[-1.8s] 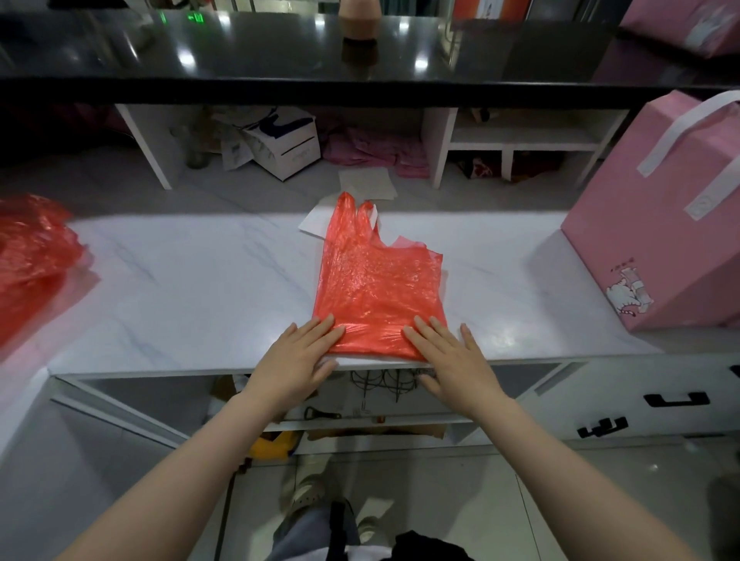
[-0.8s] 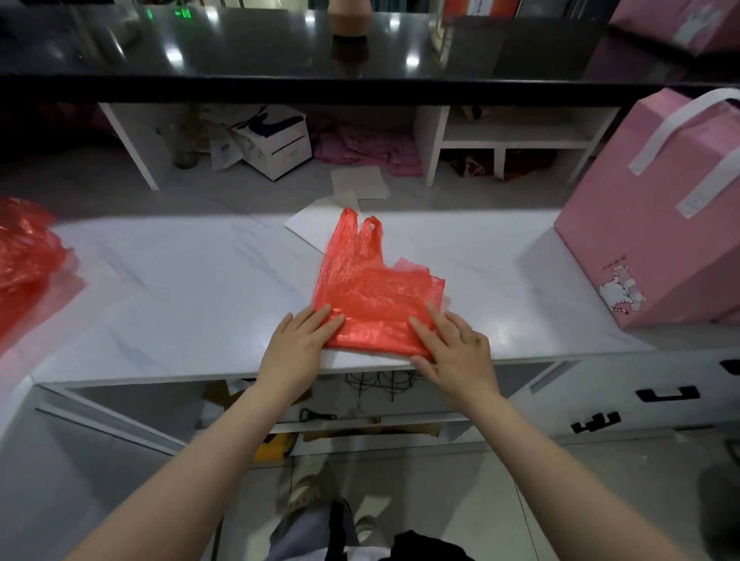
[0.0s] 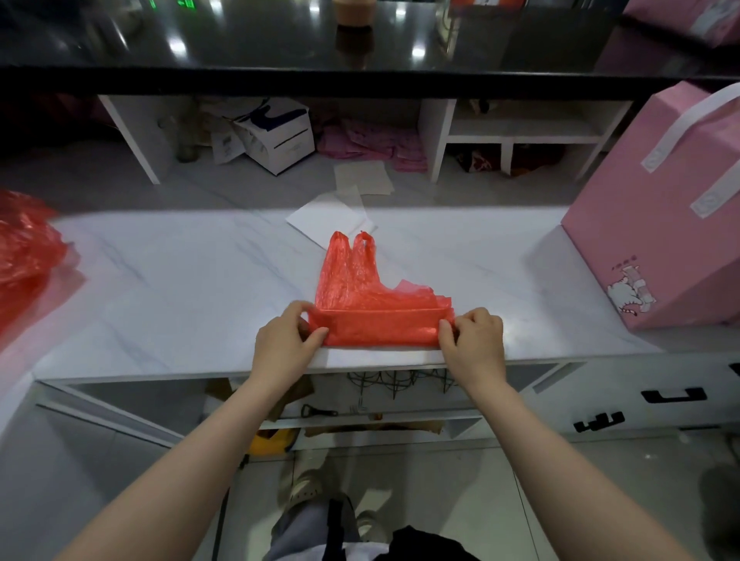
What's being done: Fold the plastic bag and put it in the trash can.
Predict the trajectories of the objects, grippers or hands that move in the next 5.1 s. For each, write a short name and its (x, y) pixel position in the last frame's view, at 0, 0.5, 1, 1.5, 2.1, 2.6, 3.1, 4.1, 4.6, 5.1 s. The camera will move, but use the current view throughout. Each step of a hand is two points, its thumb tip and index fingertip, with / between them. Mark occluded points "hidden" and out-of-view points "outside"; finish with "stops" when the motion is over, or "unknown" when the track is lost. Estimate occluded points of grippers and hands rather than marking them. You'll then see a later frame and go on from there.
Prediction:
red plastic bag: (378, 316) (376, 320) (380, 325) (378, 329) (381, 336) (388, 323) (377, 315) (398, 286) (417, 263) (421, 251)
left hand: (327, 324)/(318, 307) (345, 357)/(355, 319) (339, 327)/(337, 314) (329, 334)/(359, 303) (336, 351)/(341, 337) (333, 331)/(354, 300) (353, 317)/(346, 312) (374, 277)/(381, 244) (402, 255)/(401, 225) (320, 221)/(304, 175)
right hand: (443, 319)/(446, 335) (419, 367)/(421, 324) (435, 327)/(438, 321) (423, 350)/(416, 326) (442, 334)/(436, 334) (438, 305)/(442, 298) (405, 314)/(402, 306) (388, 276)/(396, 250) (413, 251)/(415, 224) (343, 201)/(336, 183)

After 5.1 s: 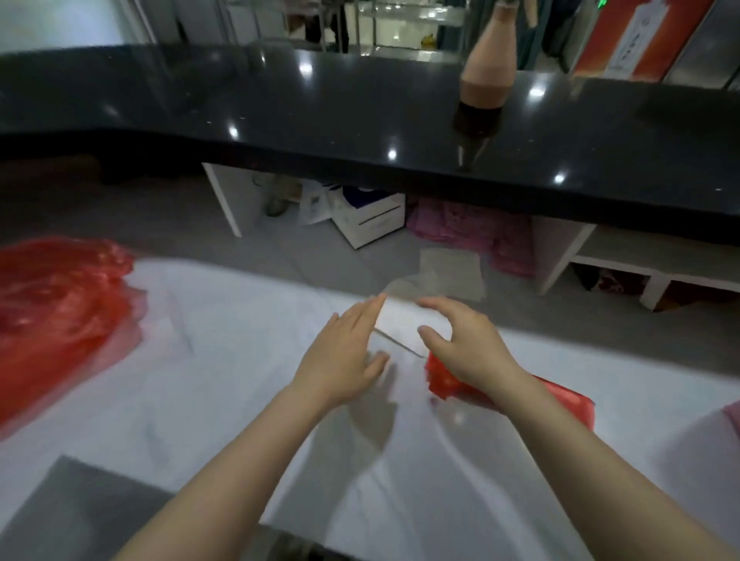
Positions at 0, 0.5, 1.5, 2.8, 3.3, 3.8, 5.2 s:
red plastic bag: (52, 315) (52, 315) outside outside (16, 264) (80, 294) (111, 309)
left hand: (387, 347)/(381, 288) (16, 403)/(10, 357) outside (50, 351)/(28, 336) outside/(3, 376) outside (70, 409)/(37, 366)
right hand: (420, 327)/(417, 299) (123, 361)/(119, 336) (26, 287)/(31, 315) (129, 307)/(122, 313) (218, 274)/(194, 262) (287, 256)/(288, 252) (228, 323)/(209, 316)

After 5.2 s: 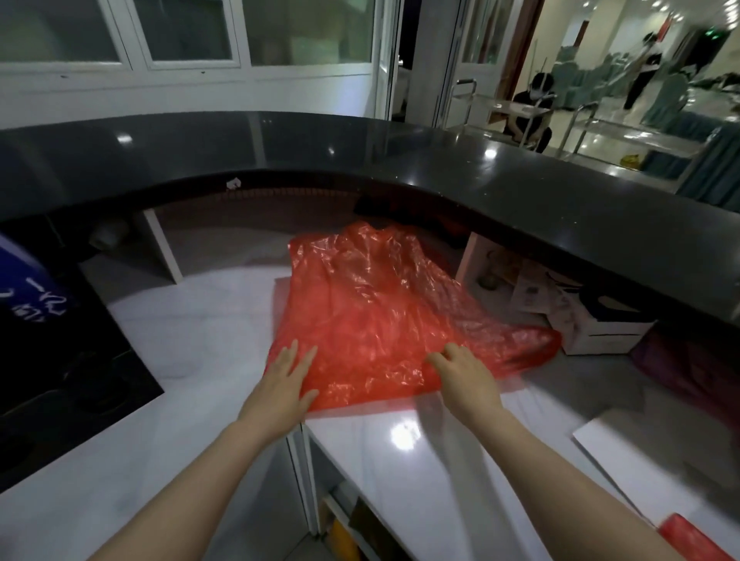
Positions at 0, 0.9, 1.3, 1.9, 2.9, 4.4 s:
red plastic bag: (372, 322) (372, 336) (367, 353) (349, 366) (352, 364) (370, 388)
left hand: (316, 384)/(311, 340) (322, 390)/(311, 354) (317, 415)/(308, 369) (256, 364)/(267, 347) (292, 252)/(307, 261) (322, 254)/(319, 264)
right hand: (448, 374)/(431, 359) (464, 406)/(482, 372) (447, 376)/(463, 343) (423, 320)/(422, 315) (439, 309)/(453, 286) (608, 428)/(590, 411)

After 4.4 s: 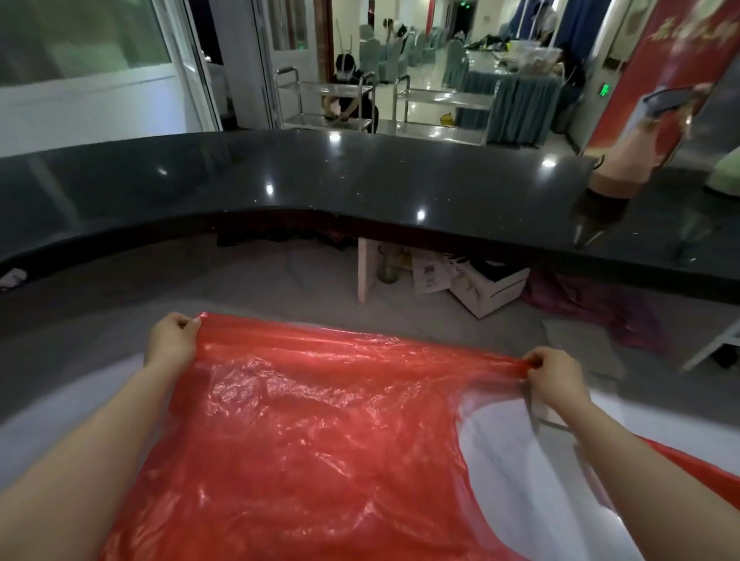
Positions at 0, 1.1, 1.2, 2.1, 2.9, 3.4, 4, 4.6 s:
red plastic bag: (318, 451) (342, 425) (340, 425) (337, 437) (323, 452) (329, 461) (337, 468) (341, 464)
left hand: (197, 317)/(198, 331) (276, 350)/(266, 322) (278, 349)/(266, 321) (293, 349)/(279, 314) (244, 450)/(227, 403) (261, 505)/(243, 444) (270, 549)/(245, 478) (269, 555)/(249, 474)
right hand: (537, 375)/(520, 367) (399, 354)/(403, 320) (389, 350)/(401, 316) (398, 335)/(418, 301) (342, 424)/(350, 376) (384, 498)/(398, 431) (355, 559)/(369, 481) (479, 544)/(489, 477)

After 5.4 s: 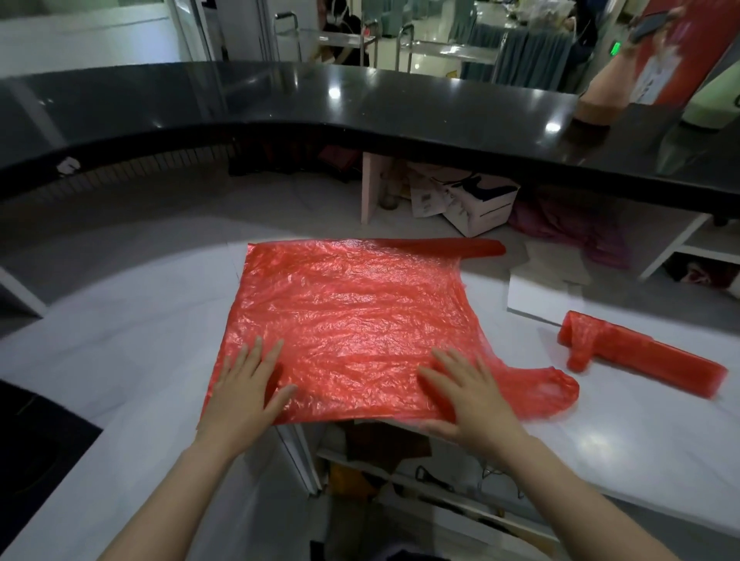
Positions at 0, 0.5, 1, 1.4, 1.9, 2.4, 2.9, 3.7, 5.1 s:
red plastic bag: (353, 327) (377, 344) (403, 355) (401, 365) (365, 353) (356, 347) (352, 341) (355, 346) (362, 338)
left hand: (296, 381)/(273, 334) (271, 471)/(273, 397) (257, 485)/(263, 457) (230, 421)/(244, 424) (179, 404)/(194, 401) (214, 423)/(226, 423) (202, 383)/(212, 375) (206, 372)/(212, 395) (297, 334)/(278, 302)
right hand: (415, 421)/(418, 359) (452, 468)/(445, 406) (508, 413)/(503, 412) (531, 396)/(547, 391) (480, 352)/(491, 316) (459, 326)/(462, 318) (462, 314)/(460, 305) (460, 324)/(459, 317) (475, 319)/(482, 335)

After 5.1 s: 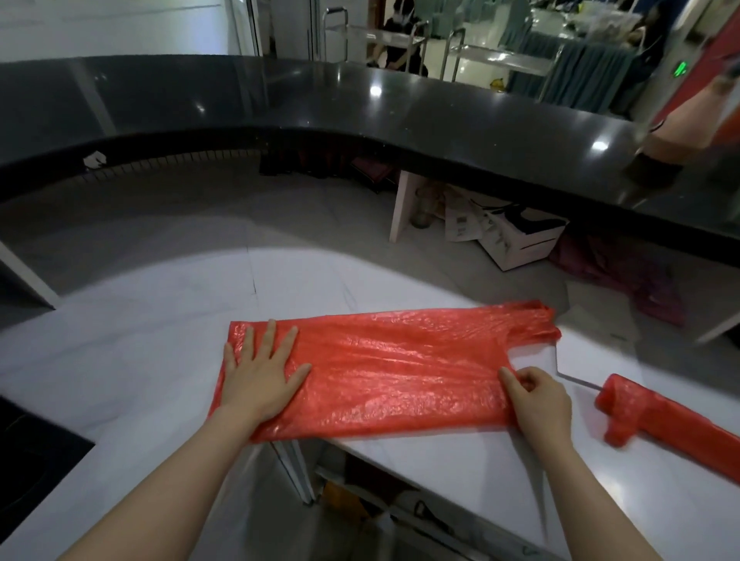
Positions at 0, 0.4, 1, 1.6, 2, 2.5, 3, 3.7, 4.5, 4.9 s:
red plastic bag: (376, 374) (379, 375) (381, 370) (370, 372) (377, 376) (354, 372) (337, 397) (347, 390) (356, 406) (365, 400)
left hand: (307, 360)/(292, 322) (307, 361)/(291, 322) (308, 359)/(289, 320) (308, 362)/(287, 321) (301, 366)/(282, 323) (278, 371)/(254, 330) (258, 394)/(233, 345) (299, 368)/(291, 312) (301, 364)/(298, 362) (311, 357)/(316, 322)
right hand: (503, 368)/(509, 387) (529, 376)/(536, 379) (516, 364)/(515, 372) (365, 349)/(369, 311) (474, 326)/(489, 307) (439, 325)/(451, 297) (396, 338)/(406, 301) (422, 339)/(410, 321) (409, 366)/(434, 355) (413, 331)/(442, 337)

